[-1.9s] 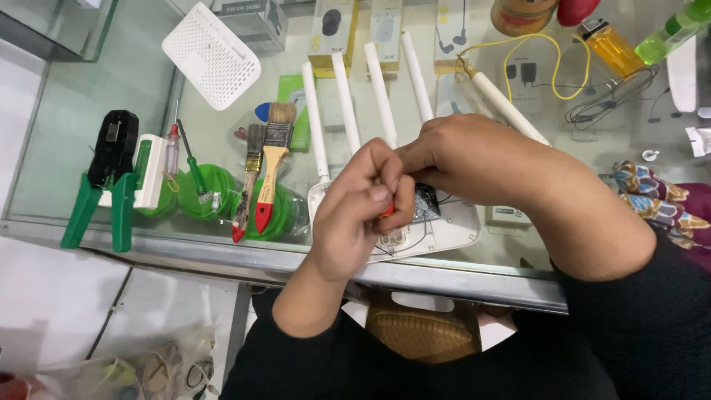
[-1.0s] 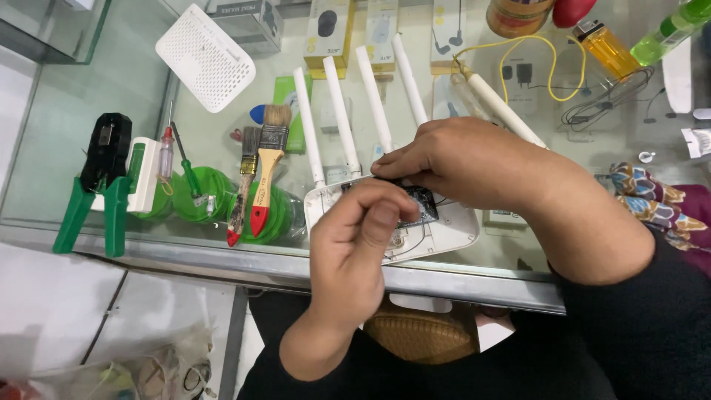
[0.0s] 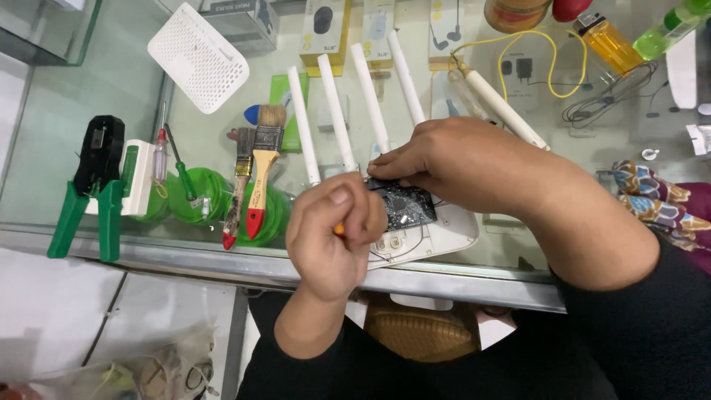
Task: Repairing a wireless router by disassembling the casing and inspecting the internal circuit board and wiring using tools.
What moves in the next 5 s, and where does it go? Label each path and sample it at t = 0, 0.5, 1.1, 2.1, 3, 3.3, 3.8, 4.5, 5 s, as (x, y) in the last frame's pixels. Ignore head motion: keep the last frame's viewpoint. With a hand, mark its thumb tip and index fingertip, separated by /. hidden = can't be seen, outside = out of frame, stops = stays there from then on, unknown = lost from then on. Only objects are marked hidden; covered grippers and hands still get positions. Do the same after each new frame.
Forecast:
red and yellow screwdriver: (339, 230) hidden hidden (384, 236) hidden hidden hidden hidden hidden
left hand: (345, 196)/(350, 231) (388, 196)/(407, 221) (392, 183)/(366, 227) (416, 254)/(352, 254) (368, 243)/(367, 238) (369, 229)/(362, 239) (388, 275)/(385, 261) (371, 239)/(376, 238) (387, 251)/(382, 258)
right hand: (412, 176)/(372, 175) (412, 178)/(373, 187) (410, 207)/(391, 199) (413, 228)/(379, 183) (425, 287)/(375, 177) (424, 285)/(376, 181) (419, 279)/(374, 183) (423, 285)/(381, 185) (422, 287)/(373, 180)

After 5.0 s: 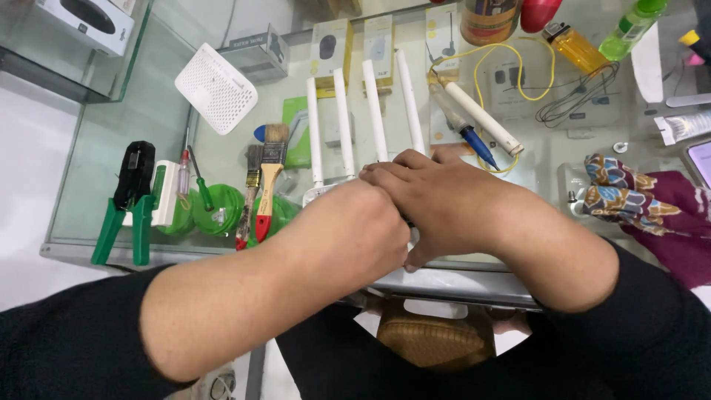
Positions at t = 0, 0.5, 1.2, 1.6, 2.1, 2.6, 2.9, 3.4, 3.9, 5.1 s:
red and yellow screwdriver: hidden hidden hidden (315, 144) (292, 35) (345, 75) (352, 79) (357, 83) stops
open white router with four antennas and circuit board: (387, 220) (389, 217) (386, 221) (381, 210) (371, 202) (360, 204) (360, 206) (370, 205) (376, 206) (368, 210)
left hand: (374, 239)/(372, 247) (354, 236)/(359, 244) (382, 238)/(385, 222) (314, 156)/(284, 160) (293, 42)/(311, 48) (348, 79)/(347, 100) (354, 82)/(354, 103) (360, 87)/(357, 107) (362, 90)/(362, 107) (363, 91)/(363, 106)
right hand: (413, 275)/(363, 179) (413, 272)/(364, 178) (408, 265)/(367, 185) (415, 252)/(369, 162) (410, 165)/(395, 154) (360, 226)/(343, 196) (364, 219)/(342, 187) (391, 178)/(384, 167) (414, 168)/(391, 168) (414, 177)/(357, 180)

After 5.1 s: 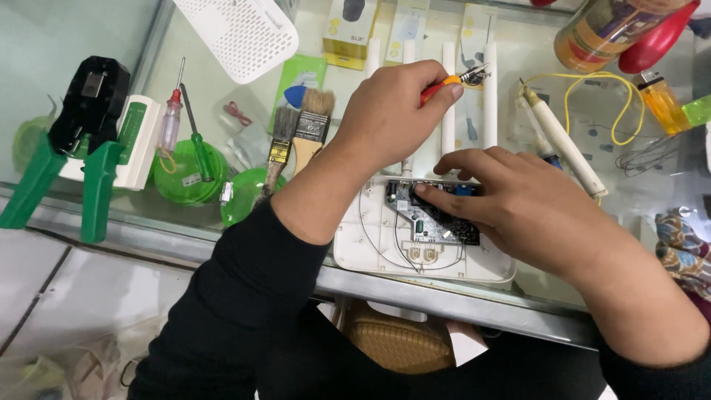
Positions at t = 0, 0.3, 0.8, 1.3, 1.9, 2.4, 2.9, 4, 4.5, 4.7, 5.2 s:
red and yellow screwdriver: (451, 81) (451, 81) (451, 74) (494, 111) (488, 116) (489, 111) (491, 114) (493, 117) (496, 109) (498, 116) (489, 126)
left hand: (456, 87)/(440, 103) (456, 87)/(440, 104) (457, 80)/(439, 102) (504, 128)/(510, 106) (496, 135)/(501, 118) (497, 128)/(493, 116) (497, 130)/(492, 122) (499, 135)/(499, 119) (507, 123)/(501, 113) (512, 130)/(508, 113) (517, 128)/(511, 111)
right hand: (483, 201)/(420, 191) (485, 205)/(418, 191) (460, 203)/(428, 182) (536, 132)/(550, 91) (512, 135)/(522, 105) (535, 117)/(549, 112) (544, 109)/(542, 122) (534, 116)/(544, 107) (536, 119)/(568, 93) (522, 126)/(551, 102) (550, 113)/(543, 90)

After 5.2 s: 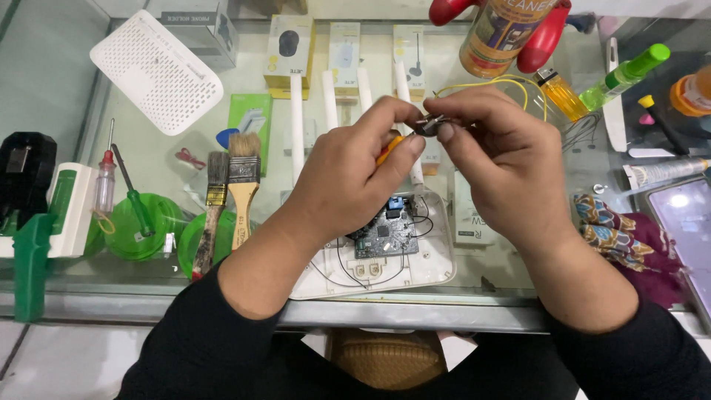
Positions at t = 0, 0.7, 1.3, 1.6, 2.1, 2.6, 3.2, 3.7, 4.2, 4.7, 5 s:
red and yellow screwdriver: (394, 143) (401, 141) (405, 145) (400, 146) (396, 161) (384, 149) (381, 147) (387, 141) (392, 144) (390, 135) (391, 133)
left hand: (415, 142)/(413, 126) (424, 141)/(415, 121) (427, 150)/(417, 124) (424, 147)/(419, 136) (423, 165)/(416, 149) (427, 154)/(414, 138) (430, 175)/(403, 151) (398, 148)/(394, 159) (399, 151)/(428, 111) (391, 148)/(420, 94) (387, 148)/(415, 83)
right hand: (443, 124)/(432, 105) (438, 127)/(447, 116) (445, 128)/(442, 126) (452, 129)/(443, 127) (458, 128)/(455, 127) (431, 153)/(423, 146) (439, 149)/(433, 146) (484, 102)/(483, 98) (481, 101)/(477, 104) (470, 117)/(463, 110) (473, 108)/(471, 103)

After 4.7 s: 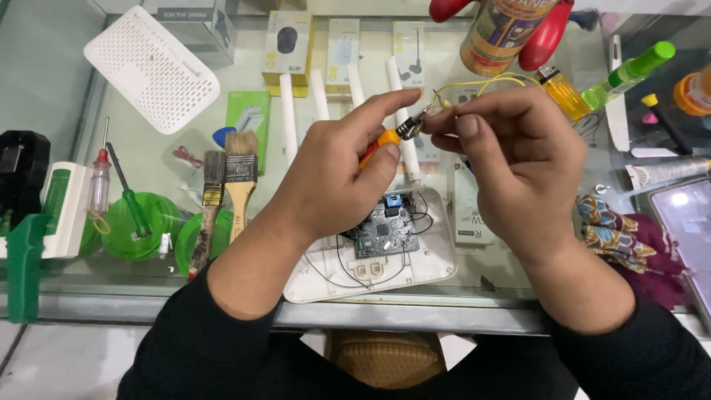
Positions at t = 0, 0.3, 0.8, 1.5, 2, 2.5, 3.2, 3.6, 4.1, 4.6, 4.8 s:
red and yellow screwdriver: (388, 138) (389, 136) (396, 147) (398, 143) (396, 148) (351, 132) (314, 210) (372, 216) (406, 213) stops
left hand: (388, 151)/(418, 96) (385, 151)/(413, 84) (396, 160)/(400, 142) (396, 151)/(407, 137) (394, 147)/(405, 154) (328, 151)/(338, 128) (305, 210)/(304, 188) (378, 210)/(371, 191) (414, 211)/(411, 195) (417, 211)/(414, 192) (414, 206)/(410, 189)
right hand: (469, 120)/(462, 113) (472, 110)/(470, 106) (467, 111)/(455, 109) (462, 114)/(452, 115) (447, 131)/(440, 120) (493, 116)/(500, 54) (428, 166)/(401, 141) (415, 204)/(400, 175) (424, 233)/(399, 181) (425, 232)/(402, 188) (425, 233)/(398, 184)

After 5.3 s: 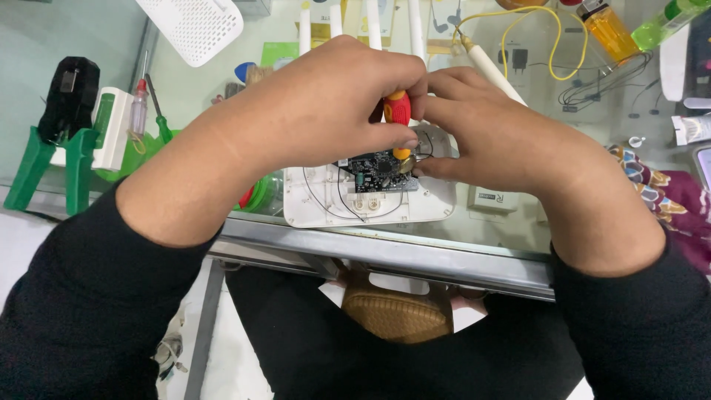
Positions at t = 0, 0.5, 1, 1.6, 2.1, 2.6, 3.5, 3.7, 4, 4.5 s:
red and yellow screwdriver: (401, 137) (381, 120) (343, 63) (351, 67) (330, 117) (315, 118) (318, 118) (320, 117) stops
left hand: (411, 141)/(399, 118) (387, 111)/(381, 90) (325, 39)/(313, 18) (341, 49)/(323, 39) (344, 90)/(318, 89) (341, 97)/(310, 100) (343, 102)/(314, 102) (344, 99)/(316, 99) (347, 102)/(318, 100) (343, 118)/(335, 45)
right hand: (424, 173)/(403, 126) (429, 140)/(400, 121) (411, 99)/(403, 101) (411, 101)/(414, 102) (406, 101)/(400, 104) (418, 156)/(369, 158) (401, 168)/(366, 167) stops

